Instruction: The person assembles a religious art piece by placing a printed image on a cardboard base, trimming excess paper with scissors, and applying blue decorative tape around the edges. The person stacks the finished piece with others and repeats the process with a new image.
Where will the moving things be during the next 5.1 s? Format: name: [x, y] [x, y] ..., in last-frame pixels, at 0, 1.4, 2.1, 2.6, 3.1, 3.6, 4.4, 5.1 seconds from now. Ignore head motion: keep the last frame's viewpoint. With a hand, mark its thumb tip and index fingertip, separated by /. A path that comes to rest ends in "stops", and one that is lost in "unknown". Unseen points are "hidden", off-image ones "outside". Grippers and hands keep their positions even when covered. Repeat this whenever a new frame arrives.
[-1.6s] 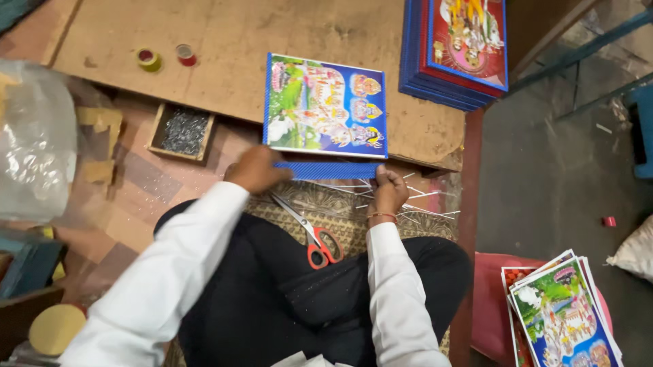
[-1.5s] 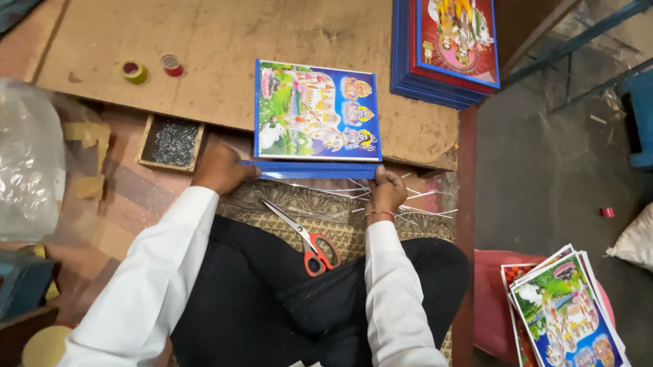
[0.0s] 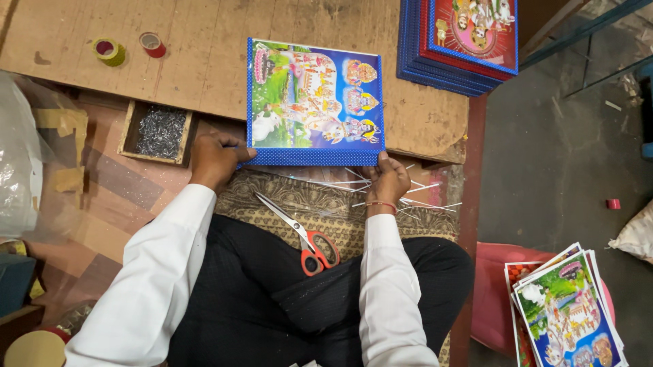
blue and green deity picture board: [316, 102] [319, 101] [319, 101] [319, 100] [320, 103] [332, 99] stops
blue dotted tape roll: [235, 153] [236, 145] [233, 160] [239, 160] [248, 164] [268, 163] stops
orange-handled scissors: [302, 233] [302, 233] [302, 233] [302, 233] [302, 233] [291, 239] [273, 219] [280, 210]
left hand: [253, 154]/[241, 148] [254, 150]/[246, 145] [251, 149]/[247, 143] [251, 148]/[252, 144] [258, 147]/[257, 146] [280, 147]/[282, 145] [277, 148]/[275, 148] [276, 151]/[274, 151]
right hand: [385, 154]/[385, 158] [386, 151]/[385, 159] [389, 152]/[389, 146] [389, 144]/[391, 144] [266, 147]/[286, 145] [315, 256]/[318, 235] [285, 219]/[276, 220] [283, 220]/[281, 212]

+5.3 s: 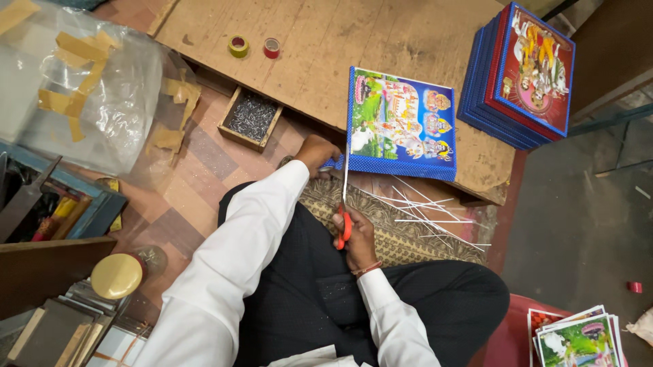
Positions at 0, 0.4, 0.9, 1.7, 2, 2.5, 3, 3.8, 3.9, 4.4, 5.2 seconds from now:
blue and green deity picture board: [402, 122] [402, 122] [400, 125] [408, 155] [377, 165] [379, 171] [388, 175] [398, 182] [401, 184] [386, 180] [388, 184]
blue dotted tape roll: [330, 163] [311, 101] [297, 92] stops
orange-handled scissors: [344, 204] [353, 225] stops
left hand: [339, 155]/[337, 154] [313, 106]/[312, 84] [340, 127]/[332, 124] [374, 151]/[358, 129] [350, 153]/[338, 148] [350, 133]/[344, 133] [351, 126]/[345, 130] [354, 124]/[343, 132] [353, 124]/[343, 132] [352, 127]/[344, 127] [384, 168]/[392, 160]
right hand: [336, 216]/[335, 207] [359, 247]/[362, 224] [402, 162]/[388, 158] [445, 186]/[448, 170] [413, 175]/[409, 160] [428, 187]/[434, 177] [454, 180]/[452, 182] [362, 185]/[373, 161] [354, 180]/[365, 154] [397, 181]/[402, 163] [396, 171]/[399, 158]

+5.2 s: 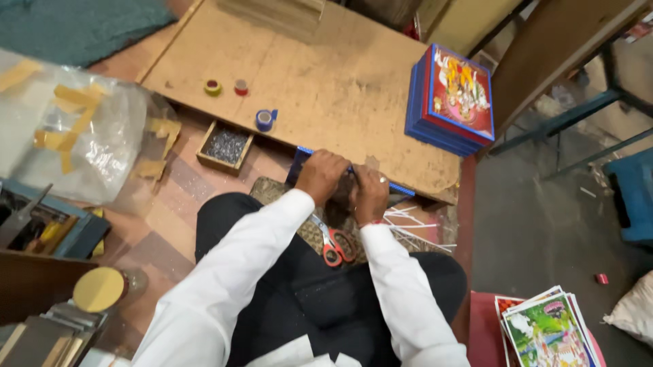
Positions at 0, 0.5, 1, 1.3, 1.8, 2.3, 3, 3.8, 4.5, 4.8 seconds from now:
blue and green deity picture board: [347, 187] [342, 185] [352, 185] [352, 186] [354, 187] [341, 182] [352, 184] [355, 159] [341, 147] [340, 147]
thin white paper strip: hidden hidden hidden hidden hidden hidden hidden hidden [376, 209] [458, 214]
left hand: [342, 174]/[348, 166] [314, 159]/[315, 152] [322, 150]/[298, 140] [316, 148]/[300, 143] [306, 145]/[301, 145] [303, 150]/[301, 142] [306, 150]/[304, 139] [311, 96]/[311, 104] [300, 153]/[302, 154] [297, 152]/[299, 152]
right hand: [355, 178]/[355, 166] [385, 185]/[388, 179] [389, 180]/[414, 183] [397, 179]/[411, 183] [410, 184]/[408, 181] [378, 180]/[383, 171] [400, 197]/[413, 181] [406, 196]/[398, 190] [382, 204]/[378, 211] [400, 195]/[410, 194]

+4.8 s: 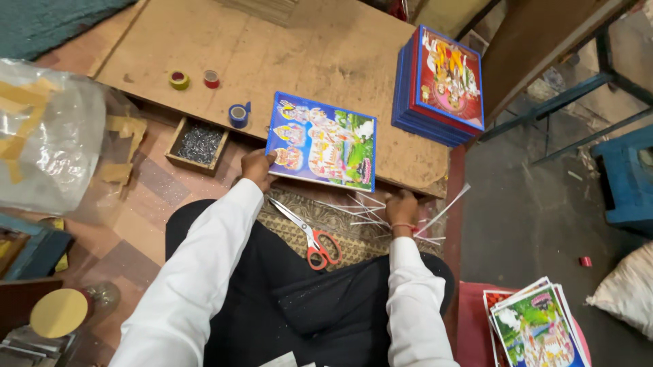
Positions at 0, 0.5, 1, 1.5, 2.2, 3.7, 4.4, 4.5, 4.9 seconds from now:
blue dotted tape roll: [238, 115] [238, 115] [238, 115] [263, 127] [317, 198] [247, 164] stops
left hand: [277, 149]/[279, 147] [266, 155]/[267, 156] [261, 146]/[249, 148] [274, 140]/[269, 130] [319, 208]/[315, 199] [262, 169]/[257, 166] [261, 173]/[256, 165] [263, 173]/[257, 164] [266, 170]/[258, 163]
right hand: [388, 189]/[397, 187] [371, 184]/[367, 183] [372, 183]/[368, 182] [363, 190]/[362, 187] [338, 198]/[335, 196] [372, 195]/[371, 199] [374, 194]/[372, 199] [375, 193]/[376, 198] [375, 191]/[378, 188]

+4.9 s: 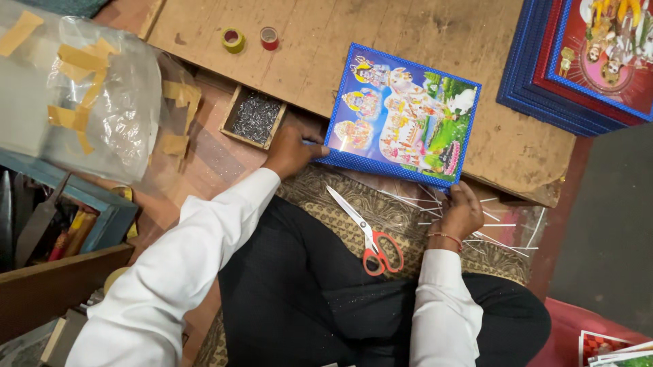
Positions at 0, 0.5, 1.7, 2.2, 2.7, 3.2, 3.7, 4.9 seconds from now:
blue and green deity picture board: [401, 115] [402, 116] [399, 116] [420, 120] [420, 120] [420, 120] [420, 120] [424, 124]
blue dotted tape roll: [309, 144] [308, 143] [308, 157] [332, 165] [336, 169] [339, 169] [338, 170] [294, 79]
orange-handled scissors: [367, 231] [367, 231] [367, 231] [365, 230] [375, 240] [350, 229] [351, 214] [356, 245]
left hand: [326, 152]/[318, 141] [325, 150]/[317, 141] [323, 144]/[324, 144] [349, 152]/[351, 149] [357, 159]/[352, 156] [358, 159]/[353, 157] [358, 161]/[355, 159] [329, 99]/[318, 83]
right hand: [456, 186]/[460, 181] [456, 187]/[460, 182] [350, 151]/[380, 151] [371, 250]/[378, 239] [368, 245]/[369, 240] [357, 240]/[340, 234] [352, 225]/[346, 213] [414, 151]/[414, 144]

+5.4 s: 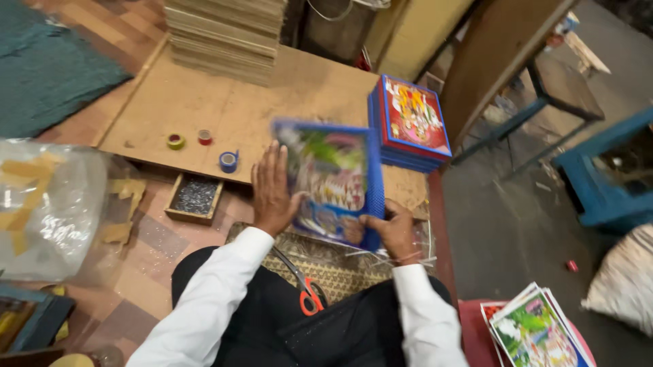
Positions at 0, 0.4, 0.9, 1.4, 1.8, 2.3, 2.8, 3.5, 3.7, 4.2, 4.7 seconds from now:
blue and green deity picture board: [329, 183] [317, 216] [335, 215] [334, 216] [330, 217] stops
left hand: [303, 194]/[281, 155] [295, 202]/[284, 189] [289, 187]/[287, 189] [287, 188]/[283, 184] [284, 182]/[284, 192] [287, 190]/[285, 191] [307, 189]/[301, 191] [304, 204]/[314, 193] [288, 203]/[297, 188] [283, 194]/[278, 192] [286, 189]/[283, 193]
right hand: [364, 218]/[365, 207] [352, 216]/[348, 201] [378, 222]/[383, 205] [390, 212]/[390, 216] [390, 213]/[390, 216] [390, 215]/[389, 218] [388, 216]/[387, 218] [387, 216]/[386, 220] [388, 216]/[386, 218] stops

